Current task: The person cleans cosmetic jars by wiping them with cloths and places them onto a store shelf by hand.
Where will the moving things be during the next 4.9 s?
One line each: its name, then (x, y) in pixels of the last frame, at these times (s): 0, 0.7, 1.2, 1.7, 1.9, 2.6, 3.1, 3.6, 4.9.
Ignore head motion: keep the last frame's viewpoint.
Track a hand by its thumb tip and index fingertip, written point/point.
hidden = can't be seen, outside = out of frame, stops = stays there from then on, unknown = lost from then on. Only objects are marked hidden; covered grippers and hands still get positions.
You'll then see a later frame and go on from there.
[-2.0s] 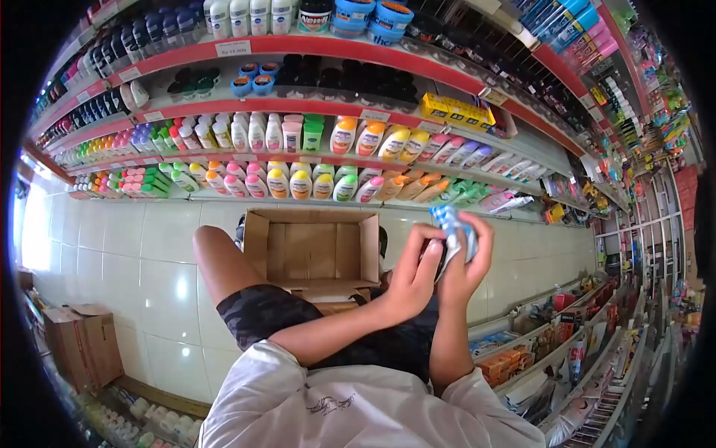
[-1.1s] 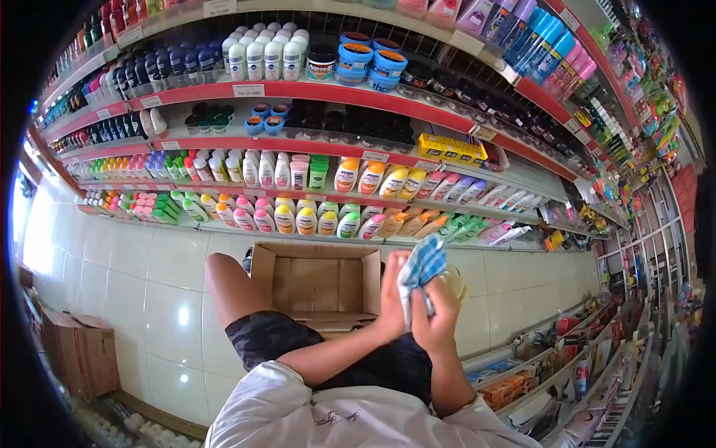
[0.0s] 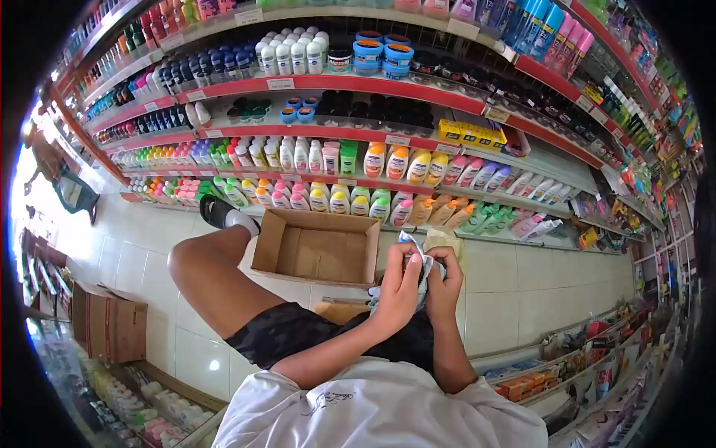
blue plaid cloth: (418, 274) (433, 272) (401, 286) (349, 290) (350, 287) (372, 291) (367, 286) (372, 297) (367, 288)
small dark jar with black lid: (429, 252) (425, 274) hidden hidden hidden (359, 282) hidden hidden hidden
left hand: (414, 256)/(417, 255) (433, 270)/(434, 268) (396, 268)/(401, 268) (341, 267)/(346, 270) (341, 263)/(350, 263) (357, 266)/(364, 270) (348, 253)/(365, 259) (357, 253)/(372, 259) (349, 255)/(362, 258)
right hand: (426, 261)/(428, 256) (441, 273)/(441, 271) (409, 269)/(413, 265) (343, 282)/(348, 277) (346, 277)/(350, 272) (369, 273)/(375, 268) (362, 275)/(372, 263) (363, 278)/(366, 269) (363, 267)/(362, 263)

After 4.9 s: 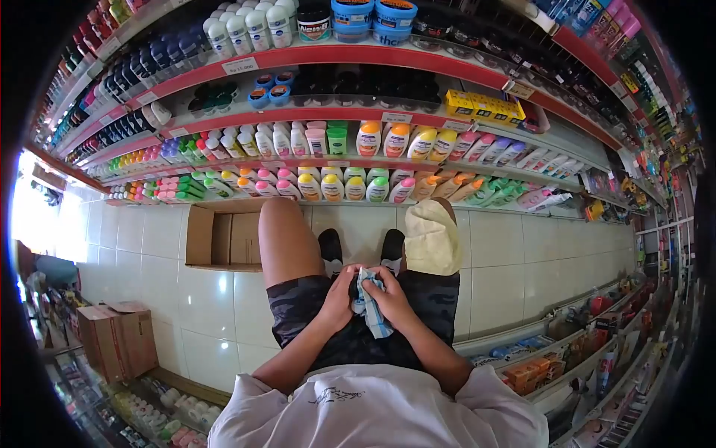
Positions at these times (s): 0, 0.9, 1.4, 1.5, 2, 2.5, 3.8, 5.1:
blue plaid cloth: (371, 305) (369, 309) (370, 318) (370, 315) (375, 308) (373, 311) (386, 303) (393, 291)
left hand: (348, 268)/(364, 268) (342, 267)/(358, 265) (342, 270)/(356, 275) (338, 268)/(356, 272) (374, 301)/(367, 272) (358, 277)/(363, 273) (370, 296)/(354, 262) (341, 268)/(364, 271)
right hand: (365, 281)/(364, 274) (361, 289)/(364, 269) (350, 311)/(353, 287) (353, 304)/(356, 285) (364, 292)/(370, 274) (365, 292)/(374, 278) (389, 270)/(387, 264) (403, 276)/(401, 266)

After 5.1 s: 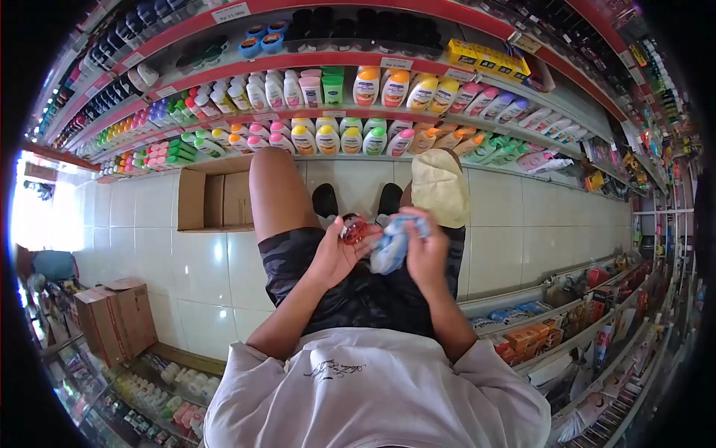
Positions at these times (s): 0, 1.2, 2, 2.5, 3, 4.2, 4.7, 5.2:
blue plaid cloth: (394, 243) (418, 232) stops
small dark jar with black lid: (354, 230) (349, 225) (360, 176) (353, 53) (346, 20) hidden hidden hidden
left hand: (338, 216)/(363, 219) (349, 241)/(337, 212) (350, 184)/(348, 163) (348, 56)/(339, 57) (341, 16)/(337, 4) (311, 1)/outside (337, 6)/outside (309, 20)/(311, 12)
right hand: (406, 222)/(403, 212) (355, 237)/(350, 211) (368, 197)/(370, 165) (358, 56)/(368, 53) (350, 16)/(358, 3) (368, 12)/outside (380, 20)/(369, 8) (349, 32)/(349, 22)

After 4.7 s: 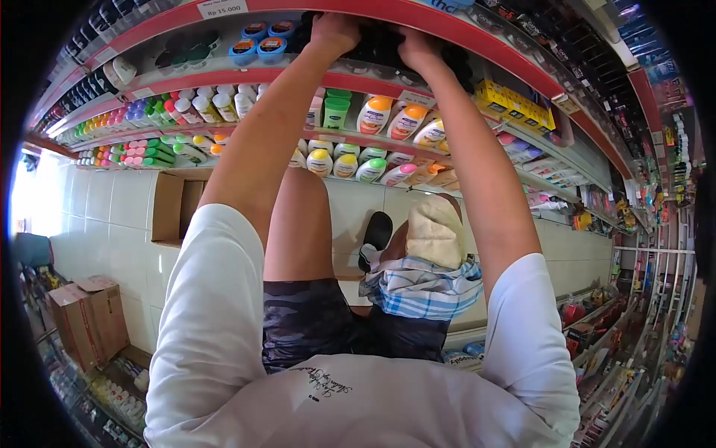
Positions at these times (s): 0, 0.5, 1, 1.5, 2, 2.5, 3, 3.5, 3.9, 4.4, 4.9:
pale yellow cloth: (434, 232) (434, 232) (434, 232) (434, 232) (430, 235) (557, 250) (463, 277) (382, 281) (496, 291) (441, 311) (456, 340)
black-lidded jar with label: hidden hidden hidden (331, 42) (387, 197) (479, 246) (364, 319) (321, 284) (423, 314) (404, 309) (443, 372)
left hand: (359, 13)/(361, 5) (322, 27)/(326, 16) (317, 56)/(314, 40) (323, 48)/(317, 41) (330, 169)/(398, 164) (441, 201)/(503, 220) (246, 271)/(378, 278) (226, 246)/(323, 257) (333, 269)/(438, 276) (315, 272)/(411, 273) (361, 351)/(461, 338)
right hand: (405, 38)/(395, 22) (371, 52)/(373, 38) (339, 63)/(346, 43) (338, 59)/(354, 41) (444, 247)/(447, 232) (571, 290)/(585, 269) (506, 319)/(504, 284) (416, 335)/(407, 319) (512, 377)/(548, 324) (468, 358)/(477, 340) (457, 372)/(484, 380)

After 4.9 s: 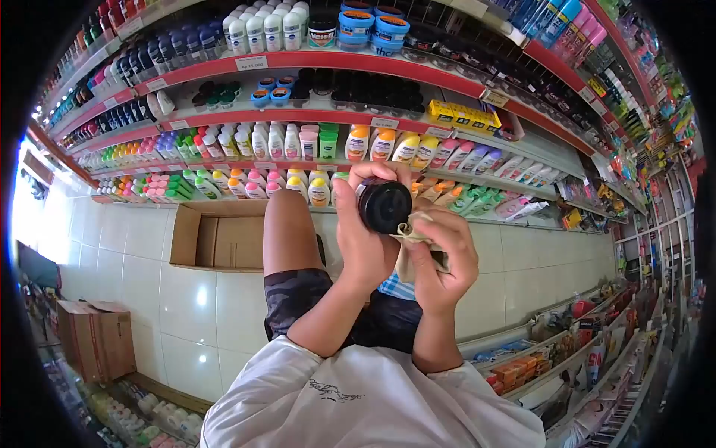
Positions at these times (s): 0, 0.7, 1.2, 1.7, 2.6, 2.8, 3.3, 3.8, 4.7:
pale yellow cloth: (416, 244) (425, 246) (436, 261) (444, 261) (415, 252) (421, 253) (431, 258) (424, 265) (417, 268)
black-lidded jar with label: (384, 206) (417, 211) (420, 227) (421, 218) (406, 200) (421, 202) (425, 211) (412, 207) (414, 205)
left hand: (331, 178)/(385, 178) (399, 193)/(423, 188) (399, 186)/(439, 209) (386, 177)/(433, 201) (369, 175)/(406, 176) (392, 177)/(425, 182) (395, 188)/(431, 194) (368, 177)/(418, 191) (376, 177)/(415, 188)
right hand: (408, 236)/(421, 223) (417, 237)/(428, 230) (441, 227)/(450, 222) (444, 230)/(453, 227) (403, 230)/(410, 219) (417, 228)/(425, 219) (431, 227)/(438, 216) (416, 234)/(424, 223) (409, 241)/(416, 230)

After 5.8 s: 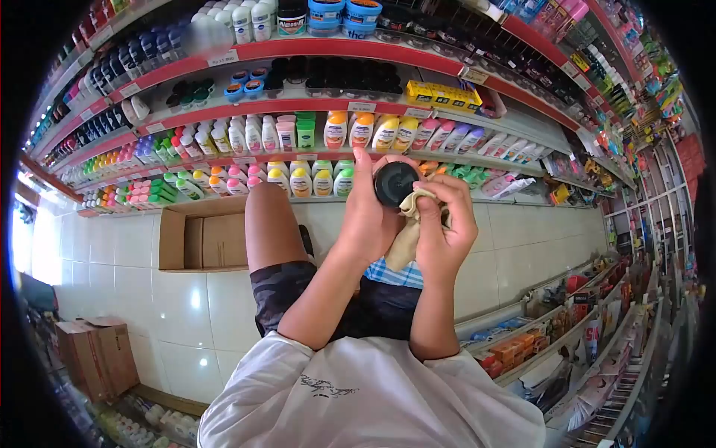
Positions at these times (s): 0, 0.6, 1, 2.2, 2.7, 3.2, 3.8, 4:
pale yellow cloth: (409, 227) (420, 224) (418, 217) (413, 221) (419, 220) (416, 224) (421, 238) (435, 239)
black-lidded jar with label: (395, 185) (408, 182) (404, 183) (400, 184) (410, 182) (409, 188) (406, 188) (418, 196)
left hand: (350, 150)/(409, 165) (379, 161)/(412, 161) (366, 165)/(409, 159) (377, 162)/(400, 150) (389, 164)/(413, 162) (375, 154)/(417, 166) (417, 181)/(429, 172) (407, 173)/(428, 174)
right hand: (414, 197)/(421, 184) (422, 198)/(430, 186) (403, 207)/(420, 174) (408, 200)/(416, 172) (399, 208)/(423, 174) (405, 213)/(424, 186) (419, 206)/(429, 185) (454, 199)/(445, 187)

